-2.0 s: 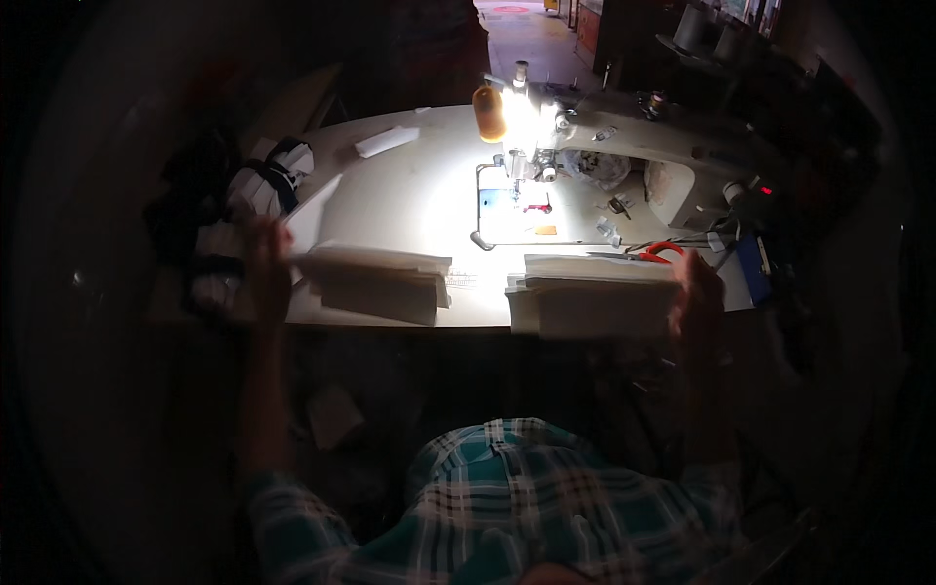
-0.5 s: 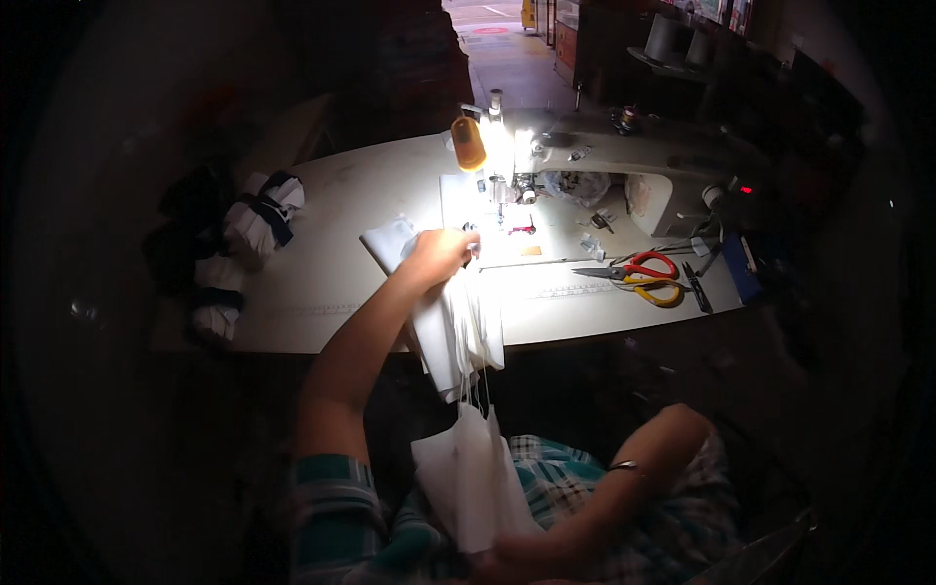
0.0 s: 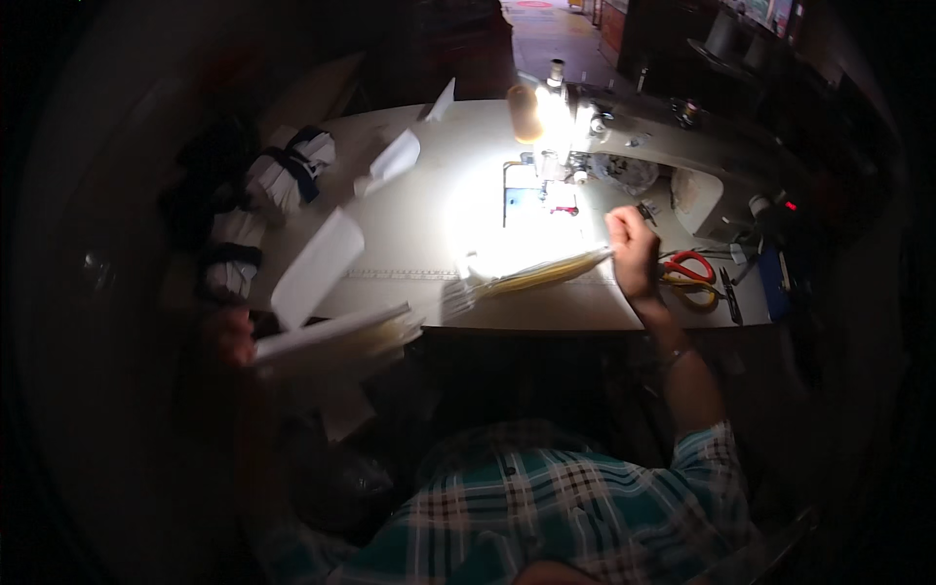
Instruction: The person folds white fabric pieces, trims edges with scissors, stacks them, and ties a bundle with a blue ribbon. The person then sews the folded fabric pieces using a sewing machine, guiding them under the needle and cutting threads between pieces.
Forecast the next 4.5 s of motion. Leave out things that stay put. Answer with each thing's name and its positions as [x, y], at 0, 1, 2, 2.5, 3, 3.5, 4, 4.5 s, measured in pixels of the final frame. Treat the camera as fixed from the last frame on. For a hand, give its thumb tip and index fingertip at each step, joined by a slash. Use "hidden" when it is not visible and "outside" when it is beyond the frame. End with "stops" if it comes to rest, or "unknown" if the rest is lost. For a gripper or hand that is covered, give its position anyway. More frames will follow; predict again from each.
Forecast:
chain of stitched white fabric pieces: [431, 310] [343, 385] [432, 334] [341, 368] [363, 375] [484, 348] [425, 330] [350, 377]
left hand: [243, 358]/[245, 334] [241, 243]/[242, 239] [213, 333]/[198, 314] [158, 468]/[157, 454] [325, 200]/[327, 186] [437, 181]/[433, 191] [223, 354]/[227, 347] [221, 540]/[219, 527]
right hand: [612, 217]/[611, 220] [436, 535]/[411, 509] [591, 211]/[594, 228] [400, 232]/[413, 228] [428, 534]/[402, 517] [525, 549]/[540, 517] [581, 206]/[571, 215] [410, 213]/[407, 198]

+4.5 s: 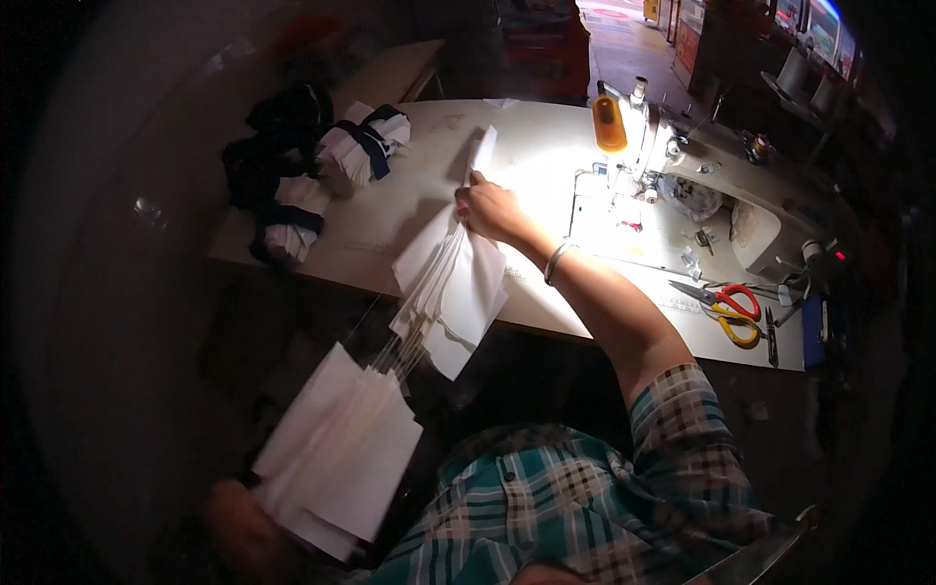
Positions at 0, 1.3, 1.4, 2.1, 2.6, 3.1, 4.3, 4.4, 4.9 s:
chain of stitched white fabric pieces: [388, 366] [507, 304] [473, 332] [341, 348] [498, 366] [511, 310] [395, 369] [444, 372] [536, 303]
left hand: [232, 510]/[232, 497] [310, 267]/[313, 268] [268, 329]/[264, 314] [178, 351]/[179, 350] [510, 200]/[528, 180] [328, 264]/[324, 259] [343, 199]/[349, 178] [442, 183]/[458, 160] [371, 190]/[375, 184]
right hand: [461, 210]/[459, 195] [701, 267]/[692, 268] [649, 237]/[641, 240] [455, 265]/[473, 256] [439, 561]/[438, 544] [713, 257]/[704, 288] [440, 545]/[424, 526] [430, 558]/[415, 536] [713, 318]/[712, 337]

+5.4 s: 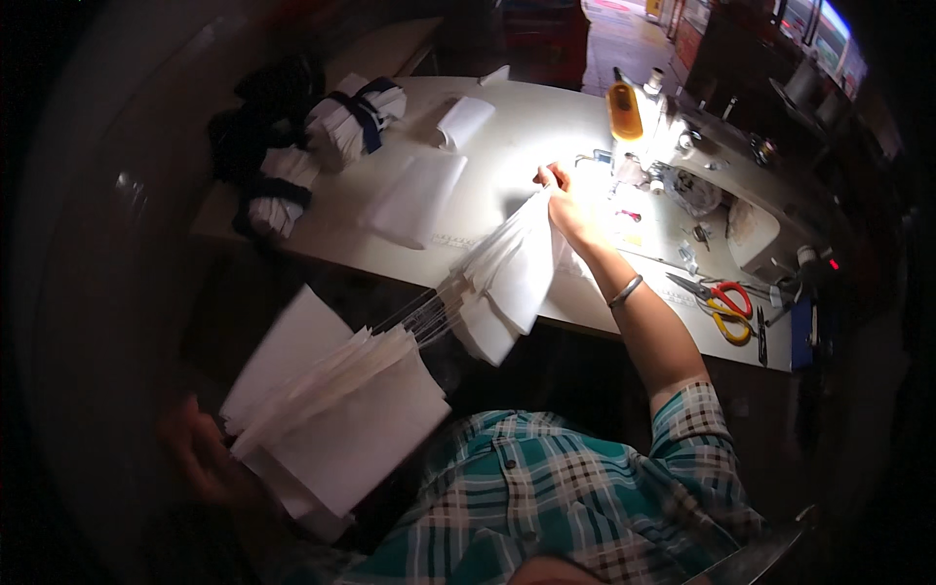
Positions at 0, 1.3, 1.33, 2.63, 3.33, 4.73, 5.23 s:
chain of stitched white fabric pieces: [402, 336] [508, 345] [514, 348] [346, 330] [514, 351] [342, 318] [474, 360]
left hand: [193, 429]/[183, 401] [523, 166]/[542, 157] [543, 174]/[562, 169] [145, 396]/[142, 383] [544, 182]/[575, 178] [159, 325]/[164, 320] [492, 162]/[522, 140]
right hand: [542, 174]/[534, 179] [436, 551]/[437, 539] [439, 555]/[439, 543] [461, 189]/[470, 194] [429, 554]/[429, 544] [482, 206]/[496, 209] [427, 554]/[424, 539]

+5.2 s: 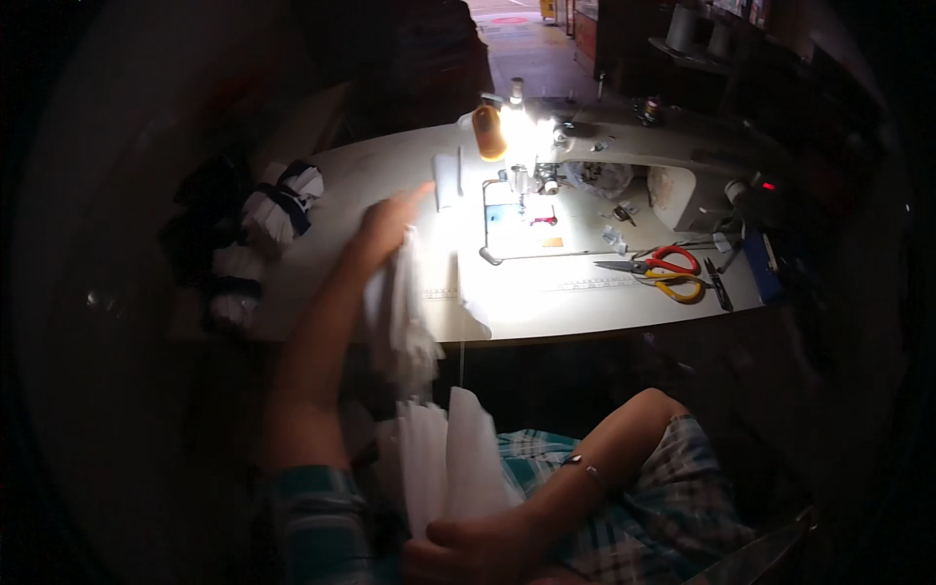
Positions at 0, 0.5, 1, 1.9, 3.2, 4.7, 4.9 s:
chain of stitched white fabric pieces: [424, 398] [451, 299] [384, 384] [377, 409] [353, 408] [428, 299] [399, 369]
left hand: [406, 215]/[429, 185] [283, 257]/[274, 242] [251, 512]/[253, 513] [325, 229]/[324, 229] [237, 536]/[221, 510] [245, 314]/[227, 301] [216, 434]/[209, 433]
right hand: [427, 579]/[417, 565] [631, 238]/[627, 255] [437, 209]/[428, 197] outside/[419, 574] [384, 248]/[355, 225] [602, 218]/[590, 220] [501, 206]/[493, 208]

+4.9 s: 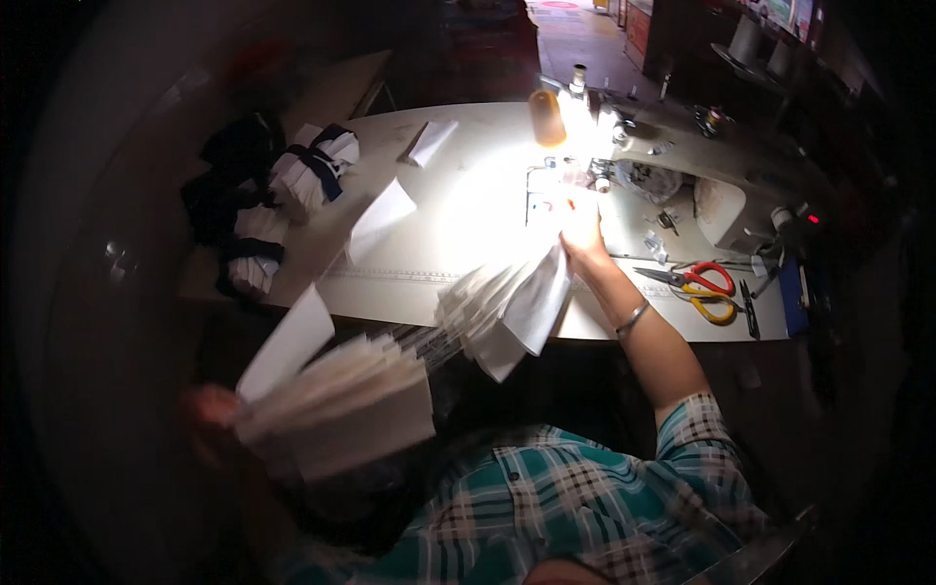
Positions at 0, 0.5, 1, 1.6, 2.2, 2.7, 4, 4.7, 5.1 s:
chain of stitched white fabric pieces: [424, 351] [349, 376] [362, 394] [510, 332] [396, 384] [315, 344] [393, 379] [283, 379] [327, 376]
left hand: [226, 396]/[219, 393] [164, 483]/[162, 477] [289, 213]/[295, 204] [357, 194]/[356, 199] [216, 499]/[213, 478] [179, 308]/[177, 308] [223, 501]/[225, 476] unknown
right hand: [550, 194]/[542, 195] [411, 216]/[420, 217] [429, 557]/[402, 547] [691, 360]/[693, 370] [427, 209]/[407, 171] [417, 375]/[427, 359] [486, 213]/[479, 187] [429, 291]/[417, 279] [403, 365]/[383, 343]

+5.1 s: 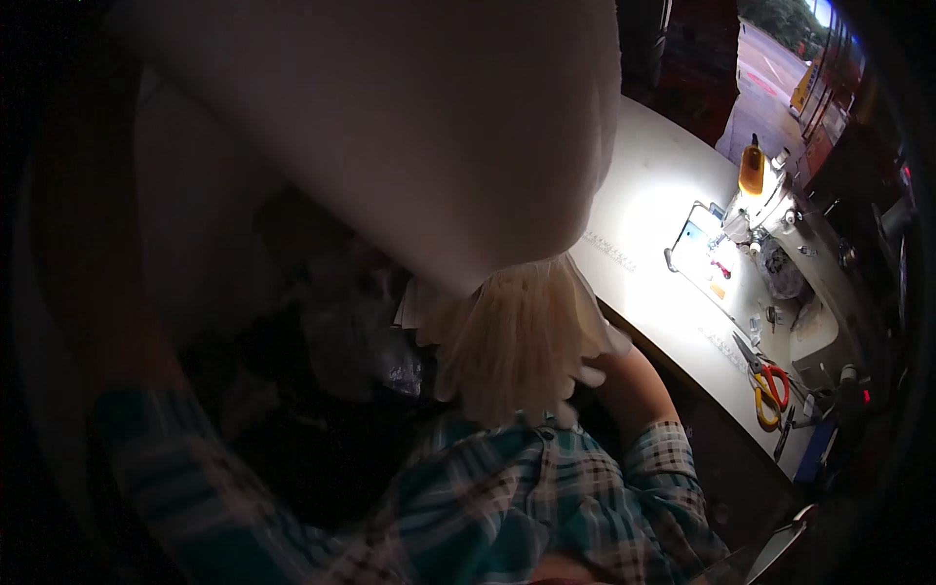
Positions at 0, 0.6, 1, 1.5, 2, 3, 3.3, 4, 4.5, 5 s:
chain of stitched white fabric pieces: [475, 249] [470, 223] [434, 108] [515, 146] [543, 131] [587, 185] stops
left hand: [148, 57]/[173, 71] [149, 33]/[176, 41] outside/[233, 4] [376, 69]/[380, 79] [412, 50]/[419, 64] [636, 219]/[653, 169] [638, 219]/[654, 173] [640, 225]/[662, 183] stops
right hand: [513, 290]/[502, 263] [517, 296]/[500, 282] [665, 193]/[652, 166] [665, 150]/[660, 138] [677, 121]/[677, 125] [659, 195]/[661, 209] [660, 210]/[663, 204] [659, 217]/[661, 213] [676, 241]/[680, 232] [764, 410]/[773, 379]

